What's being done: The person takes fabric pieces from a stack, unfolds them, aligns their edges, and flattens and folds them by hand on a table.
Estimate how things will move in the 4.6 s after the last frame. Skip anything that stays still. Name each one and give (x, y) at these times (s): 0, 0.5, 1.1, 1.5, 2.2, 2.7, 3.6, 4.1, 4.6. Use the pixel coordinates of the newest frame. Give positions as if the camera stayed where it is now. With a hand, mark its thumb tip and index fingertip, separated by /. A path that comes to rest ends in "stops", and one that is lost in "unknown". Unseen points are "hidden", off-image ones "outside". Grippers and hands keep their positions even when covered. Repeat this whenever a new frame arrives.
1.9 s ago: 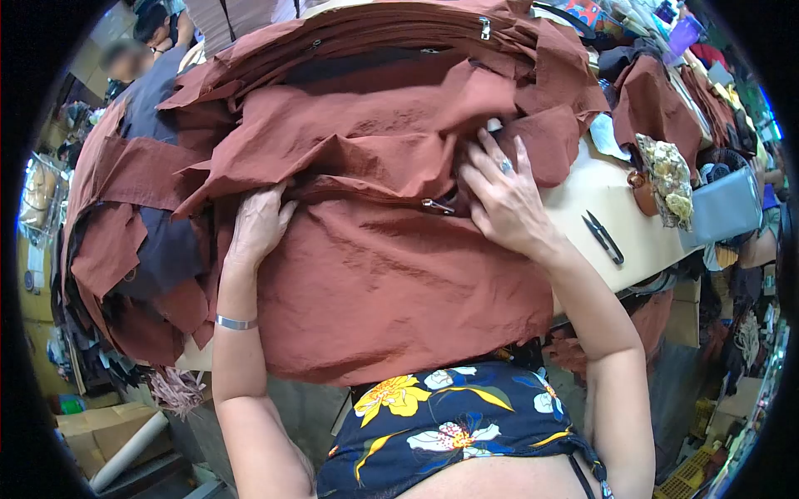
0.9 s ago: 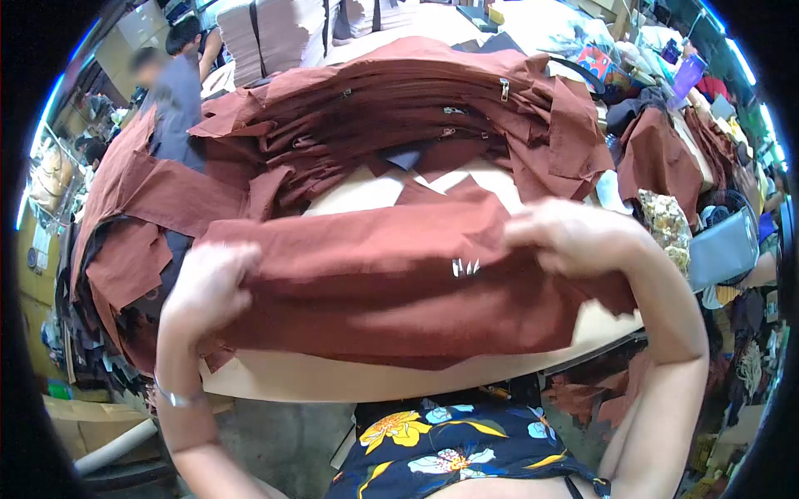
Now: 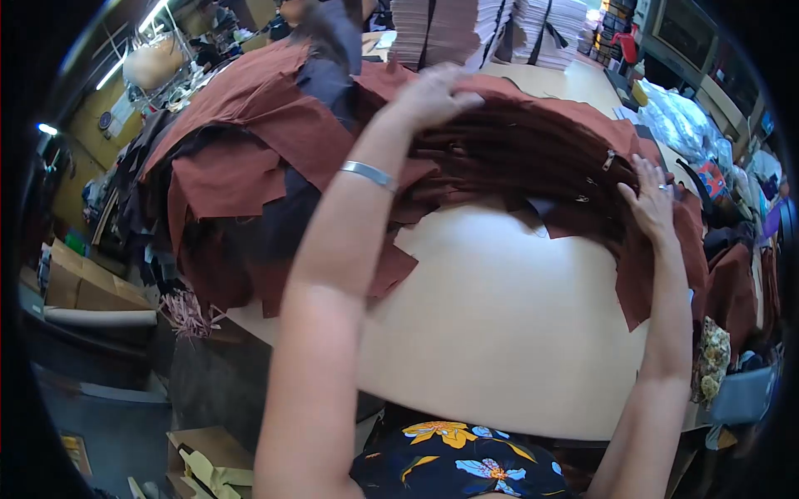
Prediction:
rust-red fabric piece with dark lining: (256, 100) (283, 114) (457, 246) (473, 253) (484, 264) (489, 260) (517, 264) (516, 256) (562, 252)
left hand: (475, 98)/(469, 75) (247, 75)/(242, 82) (484, 320)/(488, 330) (532, 340)/(511, 328) (547, 319)/(544, 322) (549, 344)/(541, 331) (516, 277)/(528, 277) (536, 327)/(546, 305) (665, 271)/(657, 254)
right hand: (623, 187)/(637, 156) (559, 293)/(559, 274) (550, 289)/(538, 274) (542, 319)/(543, 284) (547, 336)/(544, 334) (559, 337)/(548, 342) (597, 307)/(597, 299) (543, 285)/(543, 266) (480, 262)/(482, 241)

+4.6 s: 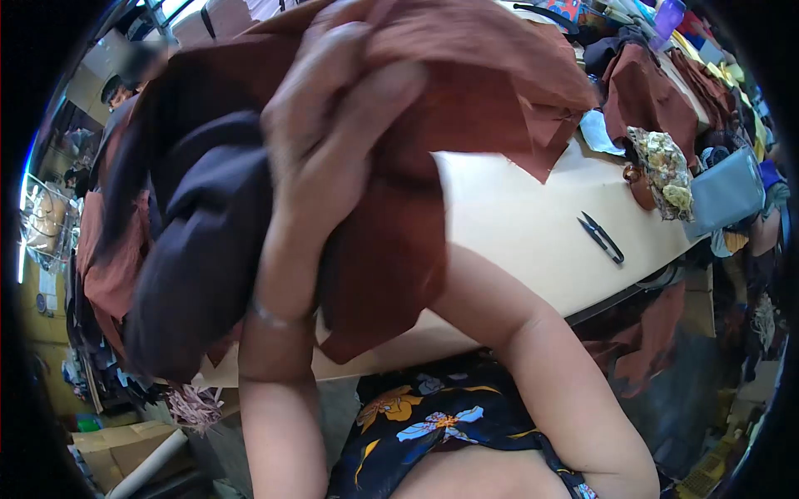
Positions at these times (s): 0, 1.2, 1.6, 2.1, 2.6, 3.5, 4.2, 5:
rust-red fabric piece with dark lining: (250, 162) (321, 172) (310, 165) (325, 159) (344, 167) (341, 171) (345, 165) (352, 180)
left hand: (402, 77)/(395, 70) (364, 234)/(370, 221) (320, 197)/(324, 189) (365, 190)/(380, 184) (378, 229)/(380, 206) (420, 261)/(403, 235) (415, 239)/(408, 215) (426, 309)/(444, 286)
right hand: (322, 209)/(319, 189) (491, 163)/(468, 162) (463, 193)/(435, 192) (459, 201)/(437, 200) (467, 215)/(454, 195) (450, 185)/(442, 177) (444, 164)/(452, 136) (492, 249)/(496, 195)

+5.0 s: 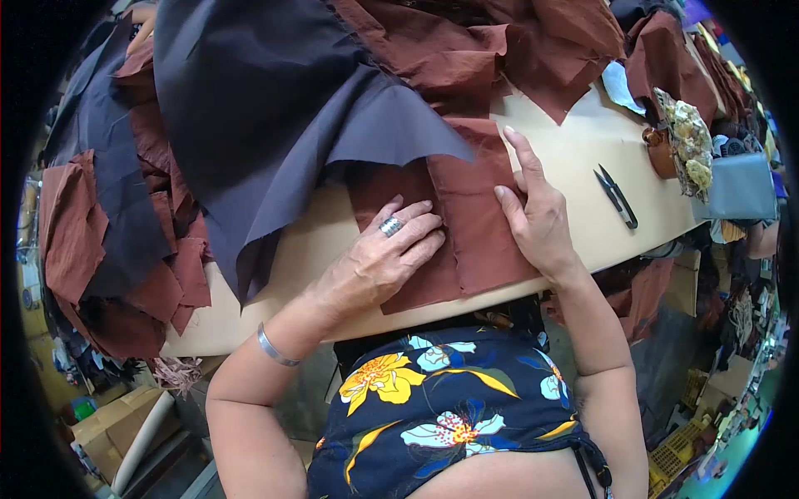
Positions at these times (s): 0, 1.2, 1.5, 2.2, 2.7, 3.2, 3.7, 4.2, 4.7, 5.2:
rust-red fabric piece with dark lining: (325, 100) (331, 112) (328, 117) (324, 117) (329, 112) (333, 107) (335, 96) (309, 80) (313, 77) (319, 81)
left hand: (414, 263)/(438, 236) (423, 304)/(452, 271) (422, 304)/(456, 271) (428, 297)/(455, 261) (421, 268)/(446, 233) (421, 264)/(452, 229) (411, 235)/(443, 206) (422, 233)/(451, 197) (420, 230)/(449, 196) (420, 234)/(455, 206)
right hand: (499, 193)/(514, 128) (509, 242)/(512, 191) (512, 242)/(506, 195) (505, 216)/(503, 166) (511, 202)/(506, 145) (510, 197)/(504, 148) (509, 176)/(503, 119) (498, 189)/(500, 129) (449, 210)/(455, 125) (474, 272)/(487, 177)

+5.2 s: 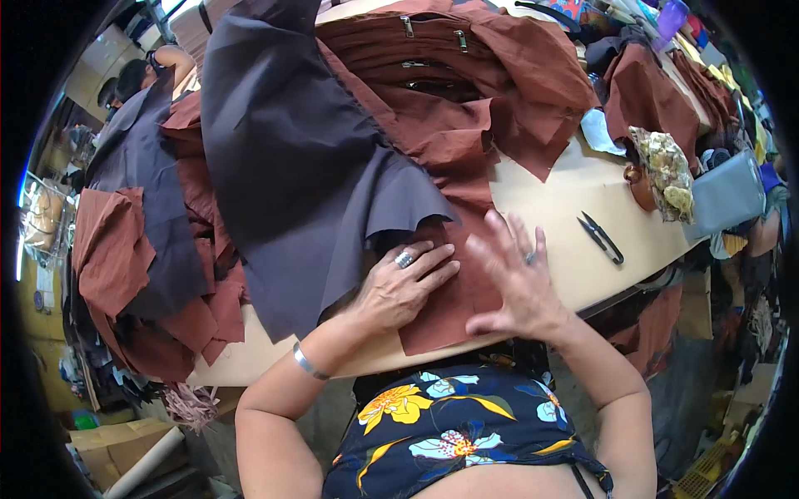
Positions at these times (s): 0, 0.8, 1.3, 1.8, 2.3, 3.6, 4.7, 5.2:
left hand: (426, 285)/(453, 261) (416, 262)/(448, 241) (421, 260)/(440, 243) (405, 204)/(404, 193) (404, 175)/(389, 161) (349, 124)/(339, 125) (436, 254)/(443, 224) (434, 248)/(444, 229)
right hand: (471, 314)/(475, 236) (486, 227)/(477, 174) (478, 203)/(476, 152) (459, 259)/(448, 231) (458, 249)/(443, 220) (457, 249)/(446, 222) (469, 174)/(480, 125) (491, 188)/(493, 149)

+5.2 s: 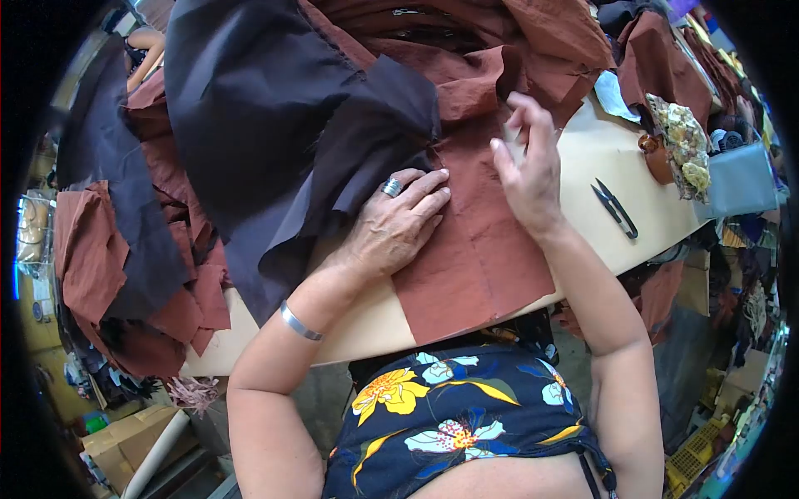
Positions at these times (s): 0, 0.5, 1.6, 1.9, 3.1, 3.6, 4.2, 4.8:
rust-red fabric piece with dark lining: (331, 131) (321, 126) (320, 122) (325, 125) (329, 150) (298, 171) (319, 167) (377, 148)
left hand: (434, 216)/(445, 194) (424, 114)/(409, 101) (419, 107)/(410, 98) (442, 152)/(445, 133) (449, 200)/(437, 155) (437, 295)/(436, 264) (395, 336)/(406, 321) (384, 312)/(405, 291)
right hand: (500, 148)/(503, 104) (458, 199)/(447, 167) (448, 175)/(433, 139) (459, 197)/(447, 171) (477, 320)/(478, 315) (393, 238)/(380, 185) outside (544, 206)/(534, 175)

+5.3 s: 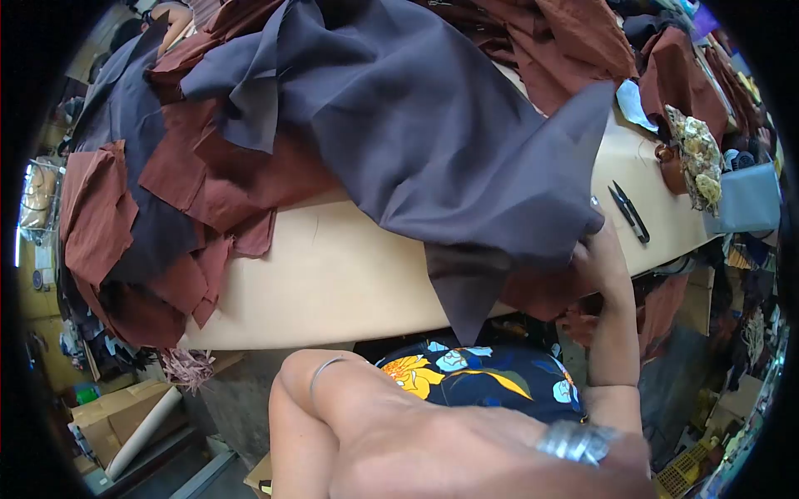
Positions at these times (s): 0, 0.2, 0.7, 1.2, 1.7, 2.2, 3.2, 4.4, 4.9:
rust-red fabric piece with dark lining: (406, 143) (407, 132) (409, 126) (402, 120) (398, 125) (399, 130) (405, 126) (390, 147) (386, 83)
left hand: outside (532, 342)/(578, 304) (393, 189)/(393, 189) (348, 211)/(368, 200) (368, 215)/(386, 194) (382, 230)/(401, 205) (381, 236)/(400, 211) (412, 164)/(432, 126) (368, 108)/(367, 96)
right hand: (562, 236)/(553, 205) (569, 256)/(568, 235) (535, 203)/(551, 198) (501, 136)/(498, 93) (527, 123)/(519, 74) (528, 148)/(541, 147) (581, 110)/(573, 119) (553, 139)/(525, 118) (513, 90)/(515, 100)

